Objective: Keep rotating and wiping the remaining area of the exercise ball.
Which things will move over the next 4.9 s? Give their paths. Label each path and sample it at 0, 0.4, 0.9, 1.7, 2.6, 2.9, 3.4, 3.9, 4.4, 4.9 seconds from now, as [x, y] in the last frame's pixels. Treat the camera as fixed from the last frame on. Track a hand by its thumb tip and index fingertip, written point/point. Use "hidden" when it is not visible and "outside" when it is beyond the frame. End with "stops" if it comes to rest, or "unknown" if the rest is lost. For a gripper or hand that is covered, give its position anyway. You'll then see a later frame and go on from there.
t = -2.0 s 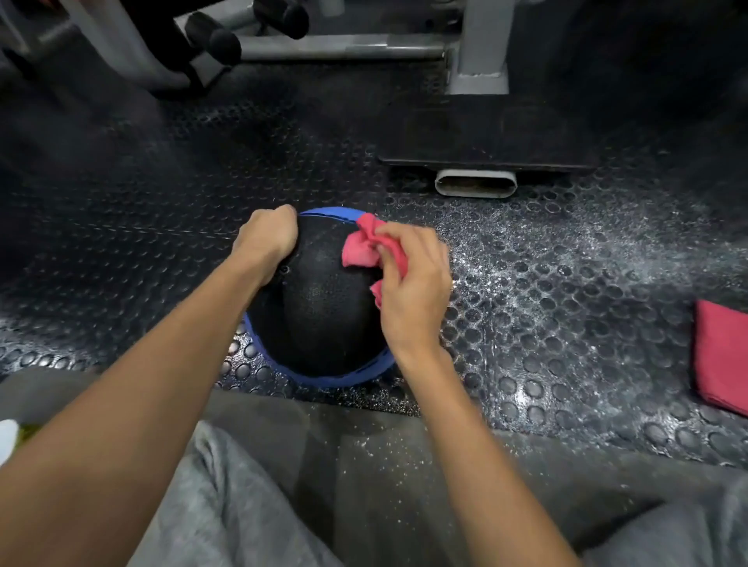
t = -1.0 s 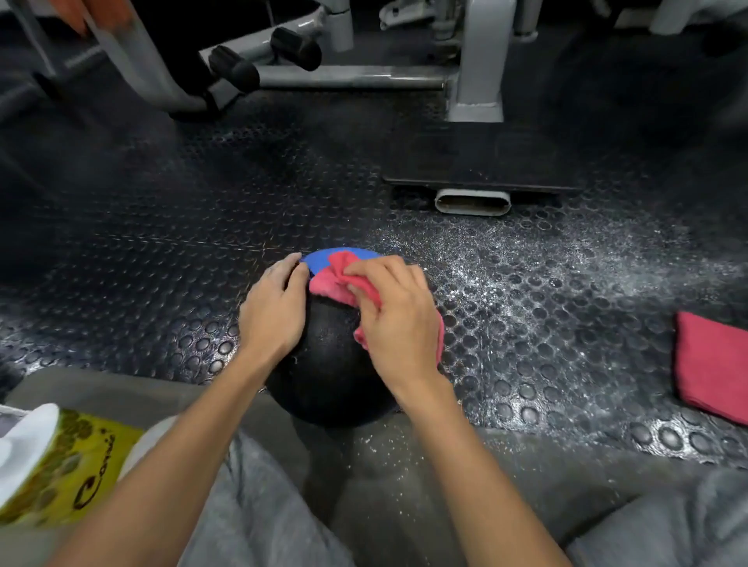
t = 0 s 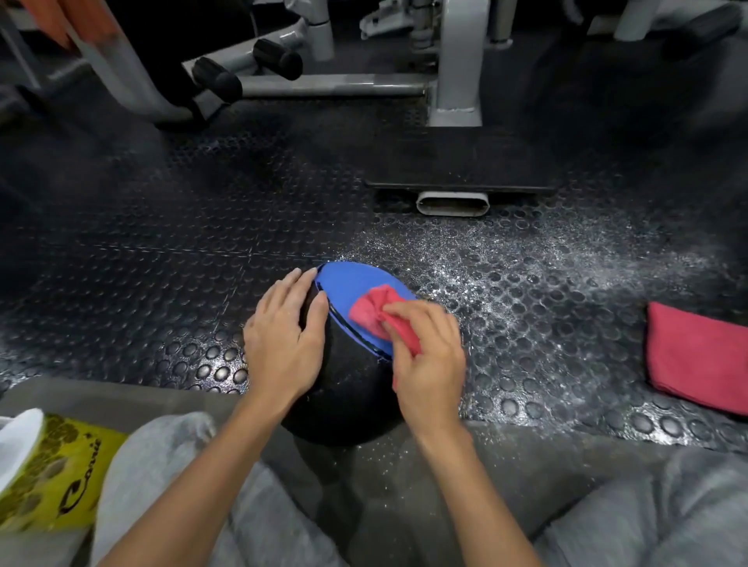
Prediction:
blue and black medicine ball: [346, 353] [359, 361] [367, 362] [328, 345] [348, 331] [348, 322] [354, 308] [356, 307] [353, 303] [355, 295]
crumpled pink towel: [383, 313] [381, 334] [412, 331] [360, 303] [437, 347] [370, 296] [372, 285] [383, 281] [383, 277] [370, 272]
left hand: [325, 292]/[316, 265] [343, 303]/[339, 267] [371, 281]/[356, 261] [303, 275]/[308, 256] [333, 257]/[334, 237] [324, 245]/[324, 231] [334, 222]/[332, 218] [329, 222]/[335, 223] [349, 237]/[352, 218] [342, 216]/[345, 209]
right hand: [387, 318]/[384, 307] [381, 335]/[373, 322] [416, 325]/[405, 317] [346, 298]/[336, 291] [437, 322]/[437, 313] [375, 307]/[358, 291] [380, 291]/[364, 278] [389, 289]/[376, 273] [391, 283]/[378, 269] [371, 279]/[360, 264]

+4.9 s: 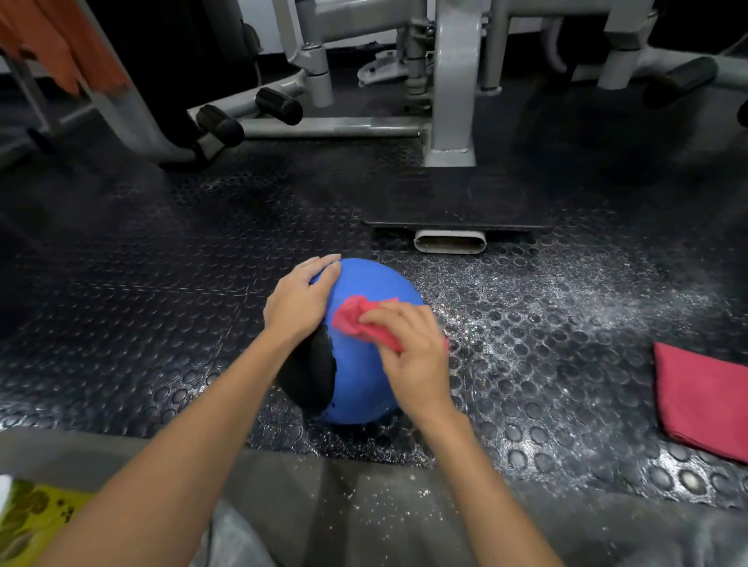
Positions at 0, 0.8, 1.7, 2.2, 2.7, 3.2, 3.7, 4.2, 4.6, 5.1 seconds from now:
blue and black medicine ball: [353, 341] [356, 329] [354, 324] [361, 315] [358, 321] [343, 370] [373, 370] [415, 402] [445, 402] [492, 372]
crumpled pink towel: [368, 321] [431, 324] [427, 331] [425, 352] [427, 351] [429, 326] [366, 366] [487, 341] [506, 356] [549, 366]
left hand: [339, 261]/[342, 253] [340, 244]/[333, 244] [354, 245]/[338, 239] [360, 230]/[337, 232] [351, 243]/[331, 236] [285, 325]/[298, 303] [319, 304]/[308, 288] [386, 349]/[409, 316] [393, 317]/[393, 302] [472, 285]/[478, 269]
right hand: [369, 328]/[357, 313] [428, 305]/[426, 295] [428, 312]/[429, 299] [433, 333]/[432, 322] [436, 330]/[437, 321] [415, 289]/[410, 282] [364, 373]/[349, 359] [451, 281]/[453, 291] [485, 327]/[486, 314] [535, 355]/[538, 336]

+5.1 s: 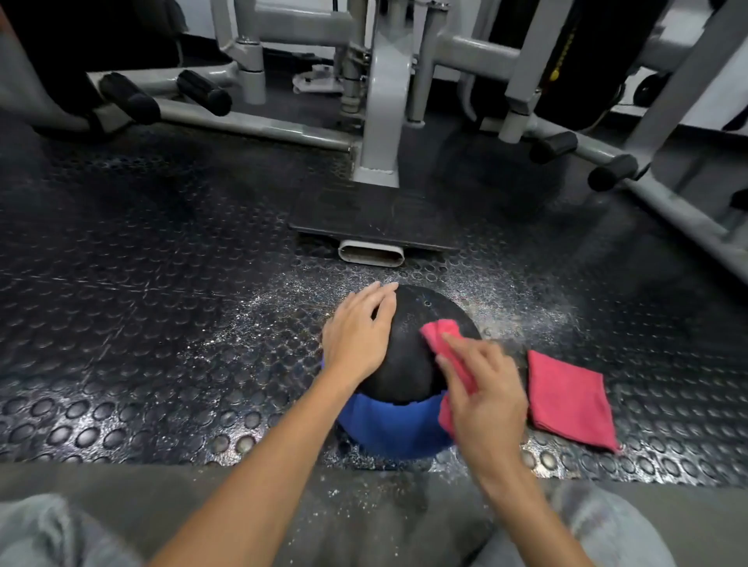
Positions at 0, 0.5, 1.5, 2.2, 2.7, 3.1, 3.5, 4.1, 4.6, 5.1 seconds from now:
blue and black medicine ball: [403, 371] [392, 373] [411, 399] [406, 398] [406, 391] [406, 390] [409, 395] [432, 399] [444, 398] [434, 394]
crumpled pink towel: [450, 362] [435, 341] [430, 372] [394, 368] [389, 370] [397, 344] [414, 363] [444, 327] [466, 320] [443, 329]
left hand: [391, 291]/[396, 278] [357, 307]/[368, 289] [434, 307]/[422, 297] [408, 353]/[399, 325] [405, 364]/[396, 340] [427, 331]/[420, 322] [414, 260]/[429, 233] [383, 331]/[386, 308] [428, 343]/[408, 317] [361, 343]/[365, 319]
right hand: [439, 353]/[442, 337] [421, 333]/[426, 315] [471, 317]/[448, 313] [455, 330]/[445, 319] [453, 320]/[444, 310] [456, 320]/[448, 311] [420, 349]/[427, 301] [435, 313]/[437, 300] [458, 313]/[459, 305] [441, 328]/[437, 318]

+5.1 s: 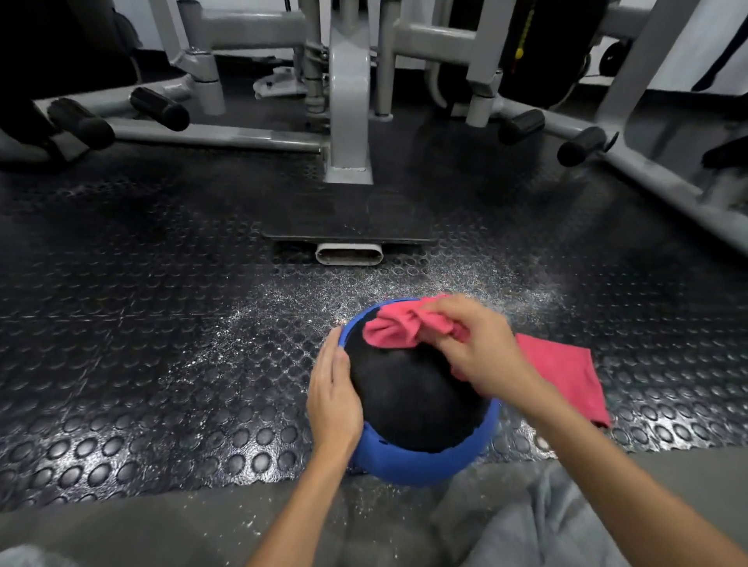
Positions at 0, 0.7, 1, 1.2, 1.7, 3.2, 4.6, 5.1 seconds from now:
blue and black medicine ball: [416, 392] [389, 388] [366, 395] [351, 416] [295, 429] [283, 421] [261, 373] [262, 365]
crumpled pink towel: [415, 326] [472, 343] [437, 355] [466, 356] [362, 364] [409, 340] [295, 336] [274, 326]
left hand: [337, 348]/[340, 323] [363, 300]/[362, 280] [347, 322]/[343, 299] [313, 353]/[321, 322] [226, 358]/[236, 335] [268, 340]/[264, 320] [231, 289]/[249, 284] [240, 279]/[247, 291]
right hand: [413, 326]/[408, 316] [464, 335]/[462, 329] [440, 348]/[438, 337] [464, 334]/[458, 332] [365, 355]/[360, 342] [414, 322]/[408, 303] [310, 348]/[300, 336] [288, 331]/[279, 322]

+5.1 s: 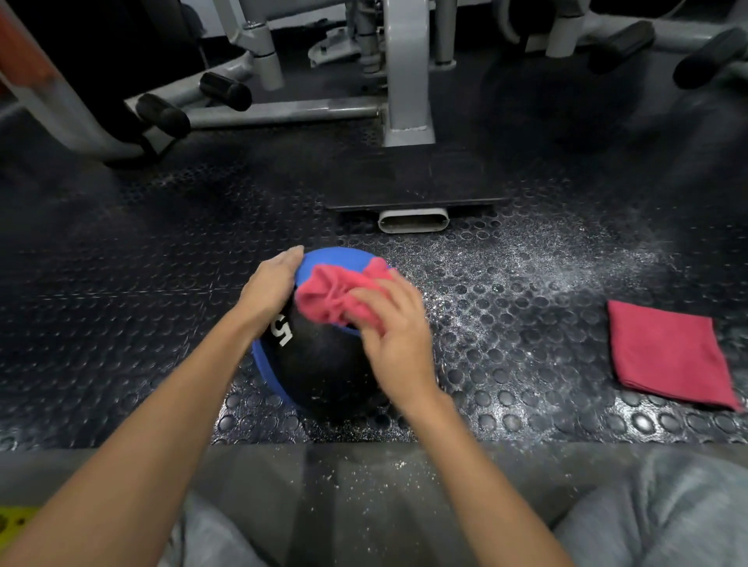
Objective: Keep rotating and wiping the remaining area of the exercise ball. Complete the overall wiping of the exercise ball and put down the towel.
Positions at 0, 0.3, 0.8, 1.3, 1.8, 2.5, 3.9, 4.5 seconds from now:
blue and black medicine ball: [332, 334] [347, 321] [336, 304] [340, 298] [325, 319] [298, 397] [294, 389] [267, 369]
crumpled pink towel: [341, 296] [371, 241] [380, 259] [423, 303] [405, 298] [365, 319] [408, 349] [301, 289]
left hand: [307, 251]/[314, 263] [330, 248]/[324, 234] [300, 228]/[301, 232] [294, 228]/[292, 232] [249, 292]/[248, 289] [246, 310]/[238, 299] [264, 298]/[269, 289] [211, 301]/[225, 288]
right hand: [354, 301]/[346, 292] [373, 246]/[373, 241] [382, 271]/[375, 265] [420, 303]/[415, 304] [407, 287]/[401, 287] [358, 315]/[353, 311] [384, 315]/[383, 320] [284, 289]/[287, 283]

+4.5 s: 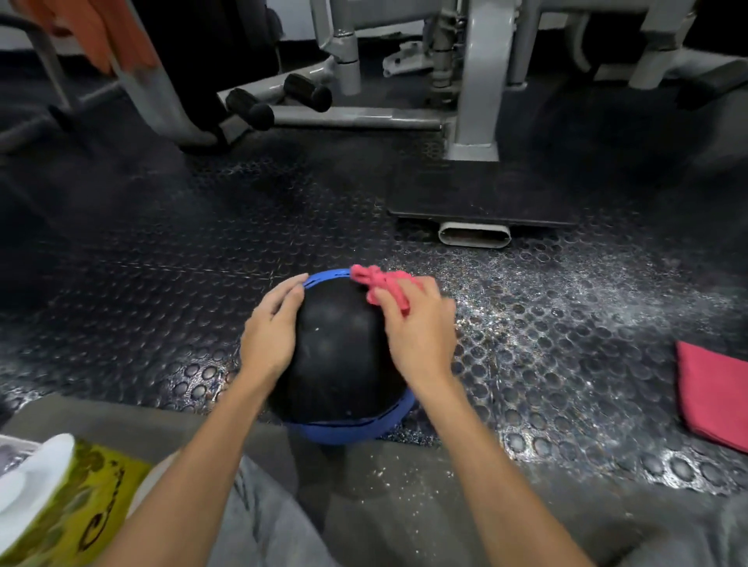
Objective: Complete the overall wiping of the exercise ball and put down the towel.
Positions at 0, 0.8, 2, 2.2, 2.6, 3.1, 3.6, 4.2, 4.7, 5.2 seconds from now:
blue and black medicine ball: [344, 357] [364, 331] [372, 337] [379, 348] [415, 399] [413, 338] [406, 302] [417, 279] [408, 284] [344, 339]
crumpled pink towel: [388, 285] [440, 309] [380, 276] [464, 350] [507, 339] [481, 311] [424, 278] [452, 240] [438, 347] [441, 311]
left hand: [302, 285]/[314, 275] [313, 256]/[321, 248] [327, 266]/[337, 253] [340, 285]/[348, 268] [389, 374]/[411, 330] [402, 302]/[398, 265] [401, 234]/[392, 224] [412, 216]/[395, 207] [384, 226]/[372, 217] [294, 251]/[283, 245]
right hand: [375, 283]/[373, 278] [439, 281]/[431, 291] [366, 279]/[370, 273] [459, 315]/[452, 329] [504, 300]/[495, 304] [480, 290]/[482, 263] [426, 279]/[415, 277] [456, 224]/[449, 217] [443, 335]/[433, 327] [438, 298]/[435, 290]

